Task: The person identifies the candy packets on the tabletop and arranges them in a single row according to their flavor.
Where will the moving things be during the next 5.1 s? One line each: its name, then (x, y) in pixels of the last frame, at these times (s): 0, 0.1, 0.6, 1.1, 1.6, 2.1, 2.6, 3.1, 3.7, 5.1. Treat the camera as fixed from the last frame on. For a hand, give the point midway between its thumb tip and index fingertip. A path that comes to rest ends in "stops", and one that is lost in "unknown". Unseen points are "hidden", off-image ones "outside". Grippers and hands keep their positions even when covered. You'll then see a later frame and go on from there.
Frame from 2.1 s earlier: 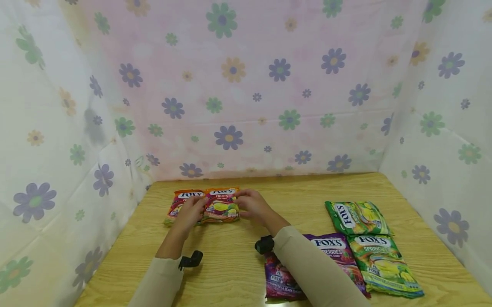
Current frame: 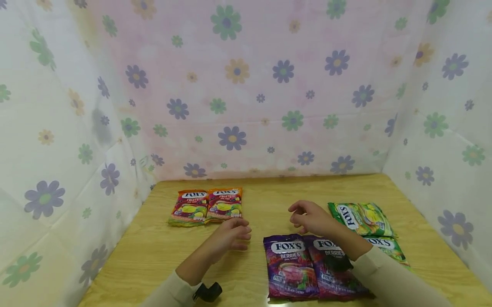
purple Fox's Berries candy packet: (291, 267) (291, 267) (291, 267) (291, 267) (289, 264) (288, 264) (283, 262) (281, 263) (282, 262) (277, 253)
left hand: (244, 224) (245, 227) (252, 238) (256, 245) (259, 248) (258, 247) (253, 245) (251, 251) (255, 254) (252, 246)
right hand: (284, 214) (287, 216) (300, 227) (302, 240) (298, 247) (295, 247) (290, 246) (296, 248) (295, 251) (292, 238)

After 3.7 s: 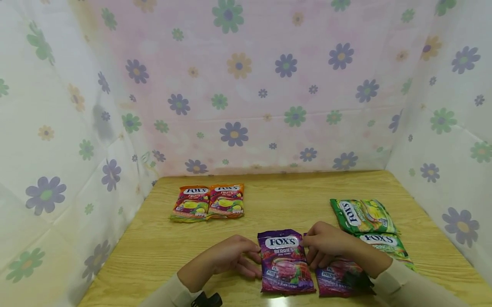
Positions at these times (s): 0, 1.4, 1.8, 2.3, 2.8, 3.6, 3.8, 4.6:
purple Fox's Berries candy packet: (284, 261) (281, 252) (281, 244) (280, 234) (277, 222) (272, 201) (271, 197) (263, 193)
left hand: (257, 251) (253, 243) (253, 235) (251, 224) (246, 212) (243, 192) (243, 189) (240, 188)
right hand: (297, 248) (293, 234) (293, 225) (295, 216) (293, 204) (289, 186) (288, 182) (279, 186)

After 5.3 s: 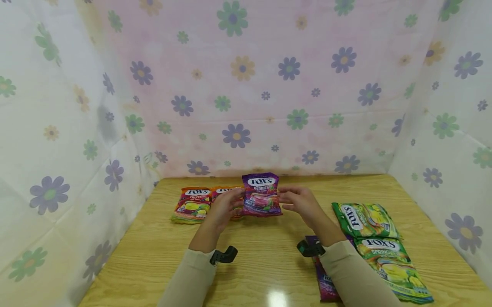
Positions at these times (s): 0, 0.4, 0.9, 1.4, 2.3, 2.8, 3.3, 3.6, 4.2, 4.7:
right hand: (275, 190) (273, 193) (272, 196) (272, 198) (273, 199) (272, 200) (272, 201) (272, 201) (272, 200) (277, 196)

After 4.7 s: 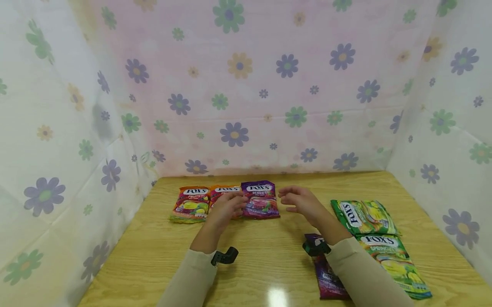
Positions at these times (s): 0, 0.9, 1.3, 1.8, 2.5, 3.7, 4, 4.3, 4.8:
purple Fox's Berries candy packet: (327, 275) (327, 275) (327, 275) (327, 275) (339, 267) (331, 261) (331, 261) (331, 260) (328, 257)
left hand: (240, 195) (266, 217) (278, 226) (296, 244) (308, 260) (303, 262) (304, 263) (303, 261) (303, 258)
right hand: (276, 194) (308, 212) (323, 220) (345, 236) (348, 252) (340, 250) stops

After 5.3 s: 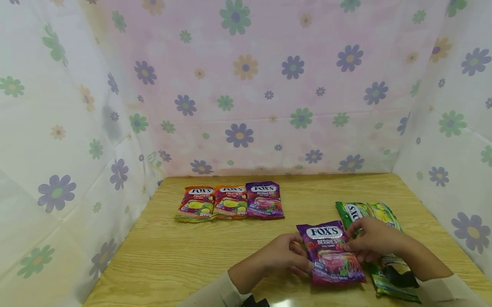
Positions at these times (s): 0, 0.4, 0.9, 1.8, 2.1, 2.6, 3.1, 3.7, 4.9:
purple Fox's Berries candy packet: (331, 252) (328, 243) (322, 229) (312, 203) (309, 199) (304, 195) (300, 197) (300, 199) (299, 202)
left hand: (304, 254) (301, 243) (297, 228) (286, 197) (284, 193) (279, 193) (278, 196) stops
right hand: (339, 244) (336, 234) (331, 220) (321, 194) (319, 189) (313, 189) (308, 191) (307, 194) (307, 198)

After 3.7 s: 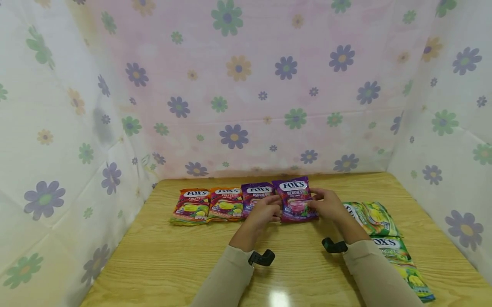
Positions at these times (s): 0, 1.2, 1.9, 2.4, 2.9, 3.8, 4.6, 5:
left hand: (276, 202) (274, 200) (275, 202) (275, 202) (275, 201) (291, 202) (317, 219) (328, 224)
right hand: (303, 195) (303, 199) (303, 201) (303, 202) (304, 201) (309, 193) (336, 197) (351, 196)

